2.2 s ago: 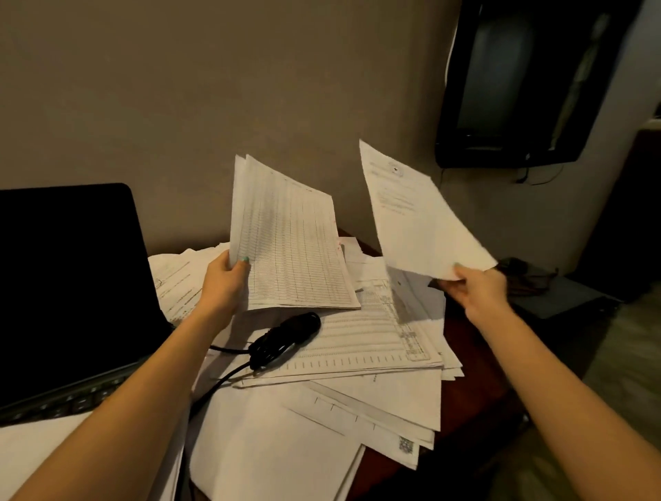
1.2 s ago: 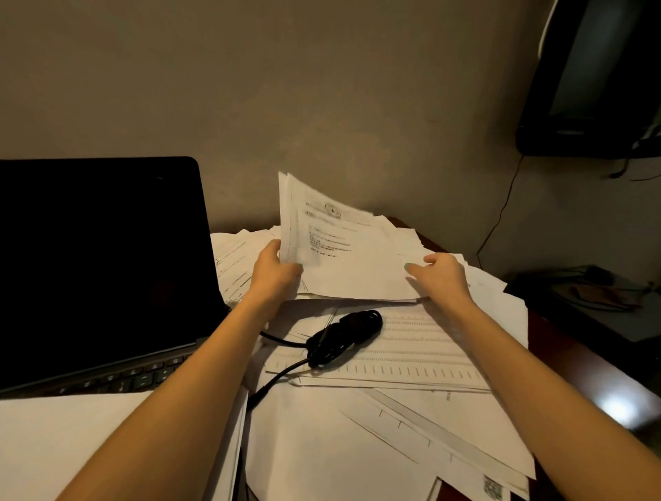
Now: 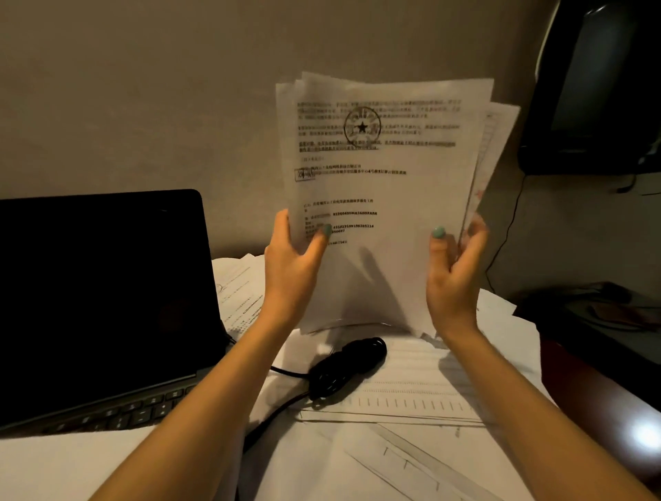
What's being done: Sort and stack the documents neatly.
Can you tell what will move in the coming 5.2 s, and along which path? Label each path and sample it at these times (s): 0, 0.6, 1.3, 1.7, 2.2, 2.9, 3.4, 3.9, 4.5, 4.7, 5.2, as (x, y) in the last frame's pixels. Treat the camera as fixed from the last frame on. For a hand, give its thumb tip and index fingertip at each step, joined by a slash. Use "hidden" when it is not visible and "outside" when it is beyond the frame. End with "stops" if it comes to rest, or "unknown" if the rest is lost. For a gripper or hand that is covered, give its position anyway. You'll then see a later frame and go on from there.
papers with round star stamp: (380, 205) (377, 210) (312, 188) (225, 234) (104, 421) (46, 473) stops
blank white sheaf of papers: hidden hidden hidden hidden hidden (317, 319) (343, 289) (339, 280) (329, 265) (321, 279) (324, 278)
left hand: (326, 222)/(312, 211) (336, 252)/(335, 243) (282, 241)/(282, 231) outside outside (114, 383)/(107, 383) (300, 302)/(270, 301) (308, 296)/(303, 301) (291, 286)/(289, 273) (281, 290)/(271, 264) (285, 286)/(281, 274)
right hand: (437, 229)/(461, 205) (426, 247)/(428, 238) (417, 236)/(416, 231) (357, 248)/(365, 247) (185, 417)/(197, 397) (347, 323)/(347, 318) (408, 290)/(422, 310) (383, 281)/(381, 286) (401, 278)/(398, 277) (407, 307)/(418, 301) (406, 314)/(416, 312)

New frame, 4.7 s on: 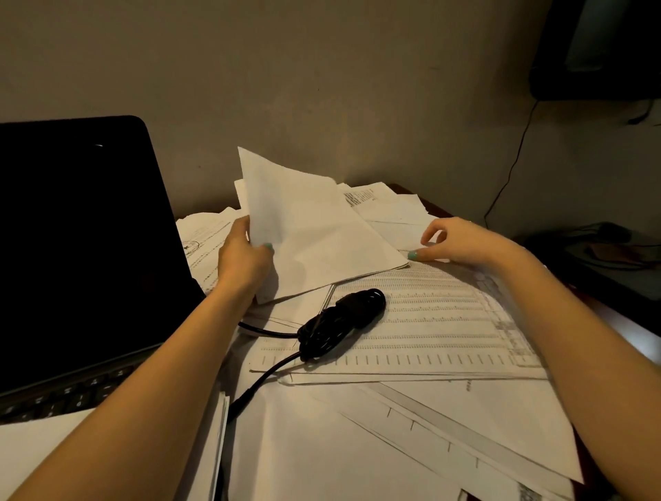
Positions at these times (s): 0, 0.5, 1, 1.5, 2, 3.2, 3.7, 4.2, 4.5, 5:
blank white sheaf of papers: (310, 229) (313, 228) (312, 232) (313, 227) (335, 189) (381, 175) (431, 127) (423, 167) (375, 203) (380, 241)
printed spreadsheet pages: (423, 325) (427, 334) (437, 323) (434, 281) (476, 122) outside (554, 14) (536, 41) (417, 18) (392, 160)
left hand: (264, 243)/(251, 214) (268, 238)/(263, 225) (264, 241)/(259, 229) (268, 240)/(268, 226) (280, 213)/(276, 204) (330, 204)/(327, 192) (344, 219)/(352, 221) (328, 171)/(337, 172) (326, 204)/(328, 195) (337, 233)/(339, 206)
right hand: (407, 255)/(419, 248) (406, 262)/(417, 260) (423, 243)/(426, 246) (431, 250)/(433, 250) (501, 176)/(501, 185) (432, 183)/(435, 172) (475, 166)/(479, 165) (466, 179)/(464, 169) (423, 194)/(418, 187) (419, 224)/(422, 225)

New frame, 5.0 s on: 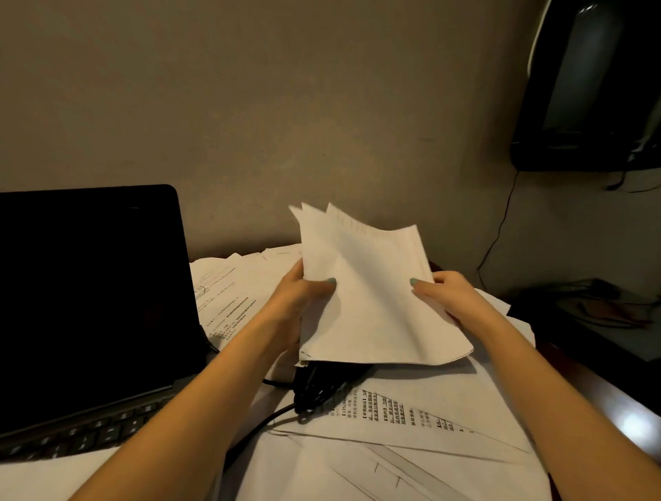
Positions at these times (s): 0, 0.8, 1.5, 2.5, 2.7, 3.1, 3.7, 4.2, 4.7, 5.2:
blank white sheaf of papers: (374, 294) (356, 307) (382, 212) (363, 215) (333, 217) (343, 194) (326, 235) (127, 341) (45, 483) (19, 495)
printed spreadsheet pages: (382, 231) (411, 157) (447, 62) hidden hidden hidden hidden hidden hidden hidden
left hand: (334, 287)/(337, 262) (308, 300)/(305, 297) (316, 235)/(312, 221) (326, 286)/(327, 289) (307, 274)/(311, 281) (341, 262)/(340, 257) (150, 236)/(141, 227) outside unknown
right hand: (410, 280)/(413, 280) (398, 297)/(399, 290) (426, 227)/(449, 209) (404, 266)/(405, 257) (387, 282)/(384, 277) (410, 259)/(406, 252) (442, 269)/(434, 261) (253, 375)/(251, 405) outside (348, 344)/(359, 355)

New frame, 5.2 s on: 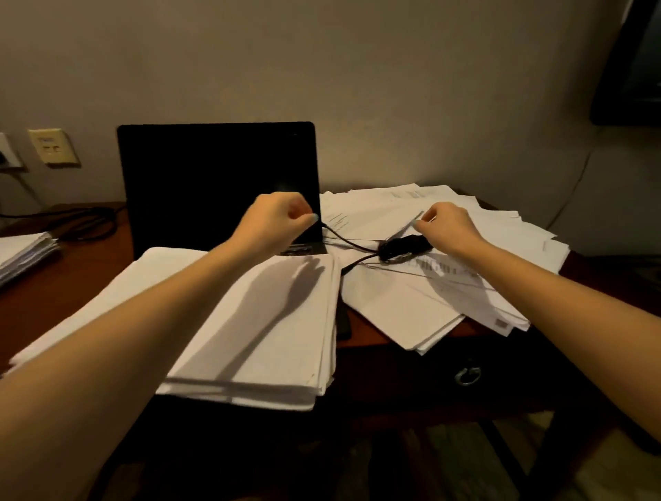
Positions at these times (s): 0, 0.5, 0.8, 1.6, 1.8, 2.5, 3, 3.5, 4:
single stamped page: hidden (388, 210) (391, 206) (385, 178) (396, 184) (439, 206) (449, 218) (479, 214) (482, 211)
single blank sheet: hidden (467, 251) (464, 251) (472, 208) (477, 203) (480, 244) (500, 253) (519, 253) (515, 251)
papers with bordered business license: hidden hidden hidden hidden hidden (349, 199) (356, 201) (368, 205) (376, 196)
left hand: (316, 212)/(310, 215) (415, 222)/(389, 218) (403, 219)/(387, 226) (381, 165)/(371, 181) (388, 173)/(384, 183) (429, 216)/(437, 217) (407, 216)/(364, 228) (407, 226)/(386, 215) (418, 224)/(407, 217)
right hand: (417, 222)/(424, 233) (448, 224)/(466, 216) (440, 221)/(459, 216) (517, 187)/(515, 194) (526, 191)/(528, 186) (488, 195)/(479, 216) (489, 223)/(489, 207) (522, 223)/(511, 211) (525, 224)/(510, 212)

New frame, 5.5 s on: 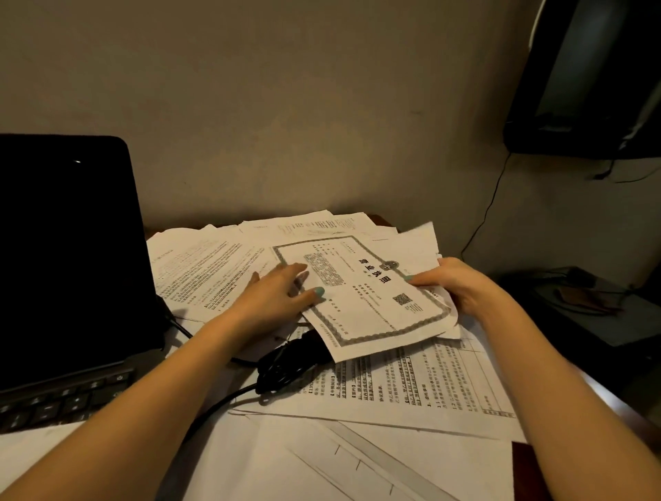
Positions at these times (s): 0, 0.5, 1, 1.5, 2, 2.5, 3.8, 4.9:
papers with bordered business license: (362, 291) (347, 210) (372, 190) (346, 191) (316, 165) (230, 207) outside outside
stapled text document: hidden hidden hidden hidden hidden hidden (242, 312) (270, 261)
text document with table and QR code: (413, 382) (413, 382) (413, 382) (413, 382) (413, 382) hidden hidden (390, 355)
left hand: (322, 286)/(305, 259) (310, 231)/(309, 216) (306, 168)/(311, 143) (302, 249)/(306, 251) (295, 236)/(300, 237) outside outside (287, 262)/(260, 283)
right hand: (406, 285)/(407, 273) (431, 207)/(435, 192) (445, 179)/(455, 174) (378, 253)/(375, 248) (376, 237)/(373, 233) (346, 239)/(340, 227) (298, 330)/(301, 311) (355, 287)/(361, 286)

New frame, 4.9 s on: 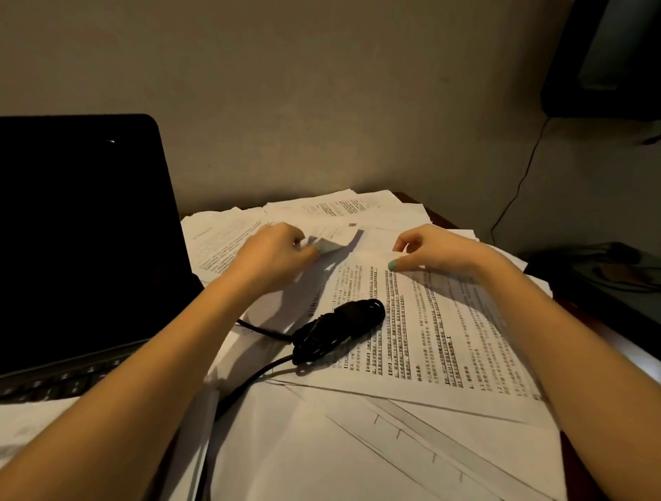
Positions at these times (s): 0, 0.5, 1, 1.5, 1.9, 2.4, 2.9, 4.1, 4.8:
stapled text document: (299, 238) (293, 184) (294, 177) (376, 245) (365, 256) (339, 176) (351, 106) (356, 133) (282, 89)
text document with table and QR code: (423, 331) (432, 242) (407, 235) (418, 299) (419, 308) (424, 211) (463, 121) hidden hidden
left hand: (315, 239)/(290, 259) (268, 177)/(270, 189) (252, 174)/(253, 184) (374, 264)/(372, 264) (335, 216)/(351, 255) (294, 215)/(285, 203) (287, 182)/(290, 148) (310, 210)/(316, 202) (300, 190)/(308, 186)
right hand: (384, 264)/(391, 263) (479, 203)/(482, 215) (460, 220)/(467, 215) (440, 216)/(422, 245) (416, 253)/(419, 229) (421, 183)/(432, 164) (436, 160)/(444, 155) (423, 188)/(423, 199) (409, 201)/(401, 188)

